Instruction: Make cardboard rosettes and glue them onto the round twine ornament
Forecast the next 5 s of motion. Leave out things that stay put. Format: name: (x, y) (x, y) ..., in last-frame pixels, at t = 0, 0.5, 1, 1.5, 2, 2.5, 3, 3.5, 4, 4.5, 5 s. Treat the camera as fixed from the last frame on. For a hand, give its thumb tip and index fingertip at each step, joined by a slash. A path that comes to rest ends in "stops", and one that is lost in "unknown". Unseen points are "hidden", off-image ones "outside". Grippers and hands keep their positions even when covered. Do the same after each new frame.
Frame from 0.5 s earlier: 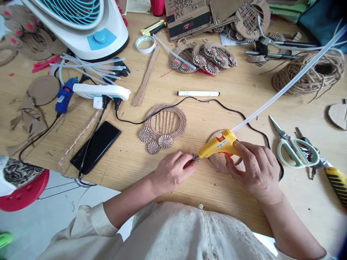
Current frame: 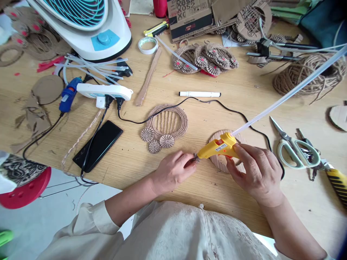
yellow hot glue gun: (221, 147) (221, 147) (222, 148) (222, 148) (220, 149) (222, 147) (223, 146) (219, 149) (222, 147) (227, 145) (238, 117)
right hand: (230, 158)/(233, 145) (231, 158)/(234, 146) (231, 158)/(234, 146) (232, 158)/(234, 147) (231, 158)/(234, 149) (232, 158)/(235, 147) (231, 157)/(234, 148) (230, 158)/(232, 148) (231, 158)/(234, 148) (235, 156)/(240, 143) (238, 132)/(249, 118)

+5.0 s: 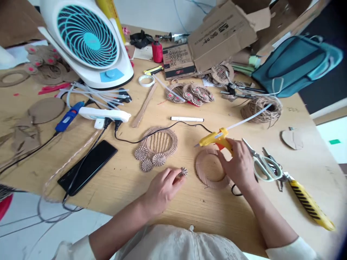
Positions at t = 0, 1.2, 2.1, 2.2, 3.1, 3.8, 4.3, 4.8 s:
yellow hot glue gun: (218, 139) (241, 125) stops
flat corrugated cardboard ring: (214, 168) (214, 168) (214, 168) (214, 168) (213, 147) stops
right hand: (220, 150)/(226, 139) (236, 130)/(245, 129) (196, 167)/(195, 169) (199, 167)/(197, 171) (219, 166)/(215, 159) (195, 183)/(185, 171) stops

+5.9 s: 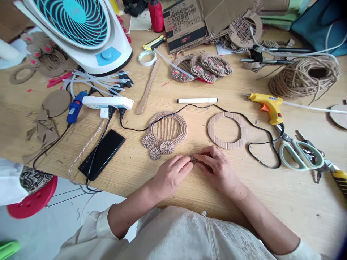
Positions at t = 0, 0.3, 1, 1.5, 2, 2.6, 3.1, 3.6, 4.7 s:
left hand: (189, 170)/(194, 165) (189, 170)/(194, 164) (186, 166)/(192, 163) (187, 169)/(192, 163) (188, 164)/(193, 163) (188, 165)/(192, 162) (188, 162)/(191, 163) (190, 167)/(191, 168) (190, 164)/(196, 159)
right hand: (199, 163)/(192, 156) (198, 163)/(192, 156) (197, 163)/(192, 156) (198, 163)/(194, 157) (199, 163)/(193, 158) (199, 164)/(193, 158) (200, 164)/(194, 157) (202, 168)/(197, 161) (201, 168)/(196, 162)

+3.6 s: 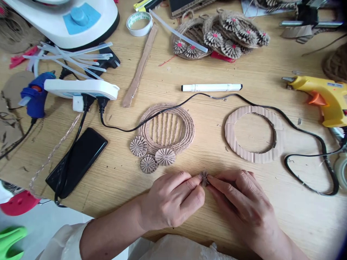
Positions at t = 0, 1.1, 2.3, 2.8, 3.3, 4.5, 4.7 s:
left hand: (200, 193)/(200, 190) (198, 185)/(208, 178) (198, 199)/(203, 188) (197, 191)/(203, 185) (195, 188)/(206, 184) (197, 197)/(208, 182) (196, 200)/(207, 181)

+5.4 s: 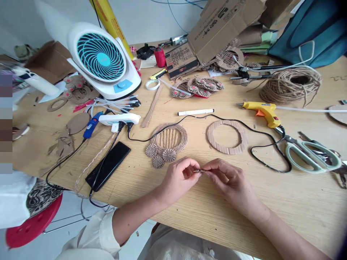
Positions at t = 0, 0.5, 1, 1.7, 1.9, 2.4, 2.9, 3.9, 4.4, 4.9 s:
yellow hot glue gun: (263, 110) (263, 110) (263, 110) (263, 110) (263, 110) (263, 110) (261, 107) (254, 151) hidden hidden
small cardboard rosette: (198, 170) (204, 169) (207, 163) (209, 162) (204, 164) (205, 172) stops
left hand: (199, 173)/(199, 171) (207, 172)/(206, 172) (212, 168)/(209, 165) (208, 163)/(206, 164) (209, 167)/(206, 168) (206, 175)/(204, 175) (200, 178)/(208, 174) (199, 182)/(207, 177) (201, 185)/(204, 185) (199, 184)/(206, 179)
right hand: (208, 173)/(204, 172) (210, 171)/(209, 173) (213, 163)/(212, 166) (214, 162)/(215, 166) (207, 167)/(210, 172) (263, 115)/(274, 116) (253, 111)/(271, 112) (254, 166)/(271, 146) unknown

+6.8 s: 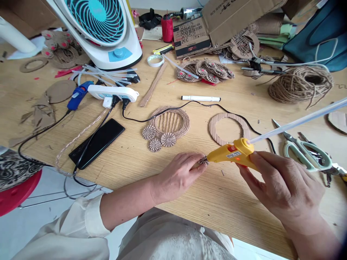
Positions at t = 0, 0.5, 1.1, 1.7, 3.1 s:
yellow hot glue gun: (234, 153) (232, 152) (232, 151) (233, 150) (262, 135)
right hand: (240, 165)/(248, 156) (240, 165)/(247, 156) (242, 164)/(247, 152) (243, 164)/(249, 151) (254, 148)/(270, 138)

